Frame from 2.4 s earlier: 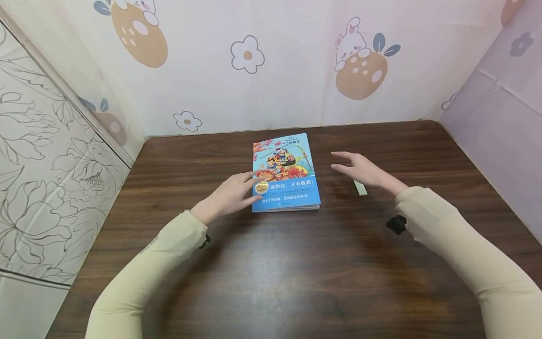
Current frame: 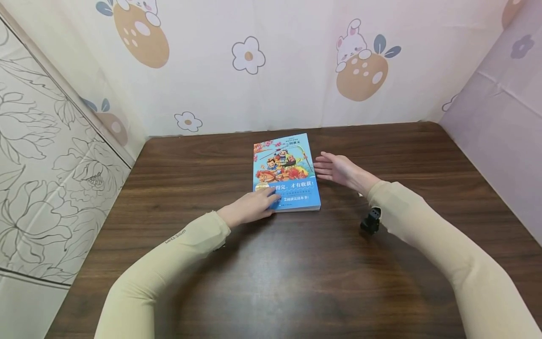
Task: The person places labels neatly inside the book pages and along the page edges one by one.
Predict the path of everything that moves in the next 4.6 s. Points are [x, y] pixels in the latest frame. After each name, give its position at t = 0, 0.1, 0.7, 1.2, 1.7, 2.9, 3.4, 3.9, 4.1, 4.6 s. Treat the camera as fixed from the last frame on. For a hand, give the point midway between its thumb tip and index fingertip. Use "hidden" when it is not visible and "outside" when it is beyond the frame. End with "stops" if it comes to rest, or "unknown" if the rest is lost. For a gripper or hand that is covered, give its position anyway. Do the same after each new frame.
blue illustrated paperback book: [285, 172] [285, 172] [284, 170] [282, 169] [281, 169] [281, 171] [273, 172] [264, 171] [262, 172] [260, 172]
left hand: [286, 206] [286, 206] [288, 197] [314, 178] [321, 188] [282, 176] [249, 176] [234, 184] [231, 188] [233, 193]

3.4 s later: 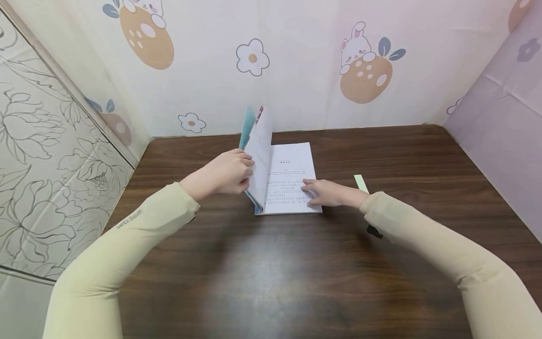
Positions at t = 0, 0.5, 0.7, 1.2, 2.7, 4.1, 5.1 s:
blue illustrated paperback book: [276, 173] [267, 173] [265, 174] [263, 174] [263, 175] [261, 178] hidden
left hand: [253, 178] [237, 185] [234, 189] [236, 195] [259, 183] unknown
right hand: [313, 197] [314, 197] [314, 197] [314, 197] [314, 198] [313, 198] [340, 184]

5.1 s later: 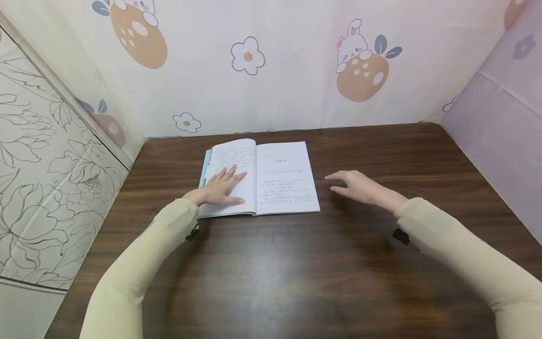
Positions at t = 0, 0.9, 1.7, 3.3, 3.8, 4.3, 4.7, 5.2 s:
right hand: [338, 183] [369, 183] [368, 190] [370, 189] [370, 186] [372, 181] [375, 179] [379, 173]

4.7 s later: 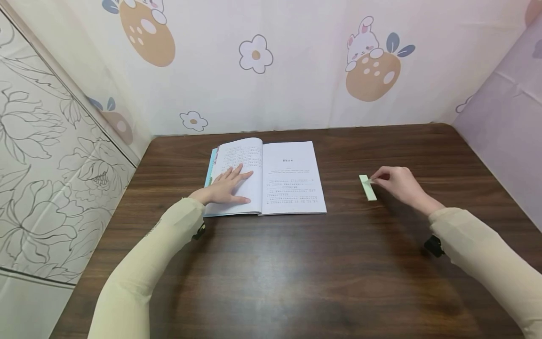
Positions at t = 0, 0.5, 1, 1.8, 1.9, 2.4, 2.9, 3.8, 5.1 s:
pale green sticky label: [368, 181] [369, 179] [371, 175] [367, 166] [364, 164] [349, 159] [338, 152] [324, 146] [320, 152]
right hand: [383, 181] [387, 175] [390, 171] [388, 161] [385, 160] [369, 155] [359, 151] [343, 142] [336, 147]

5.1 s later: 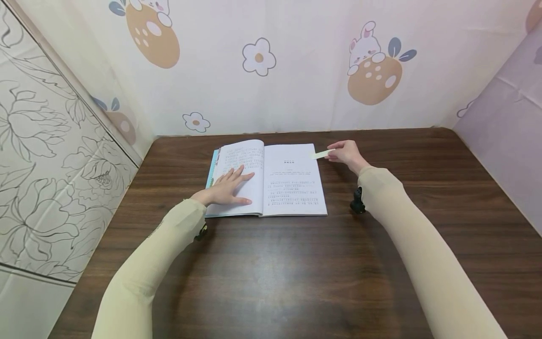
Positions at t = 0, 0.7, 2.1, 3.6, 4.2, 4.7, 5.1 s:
right hand: [338, 150] [340, 148] [315, 164] [317, 172] [337, 169] [361, 180] [369, 184]

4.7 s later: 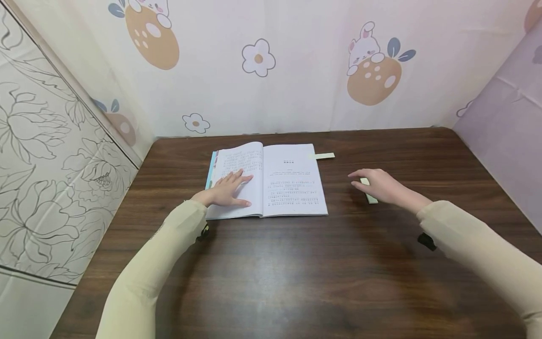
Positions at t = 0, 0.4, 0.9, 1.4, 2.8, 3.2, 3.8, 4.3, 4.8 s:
right hand: [361, 180] [369, 184] [373, 188] [377, 192] [378, 192] [381, 188] [385, 186] [388, 183] [392, 179]

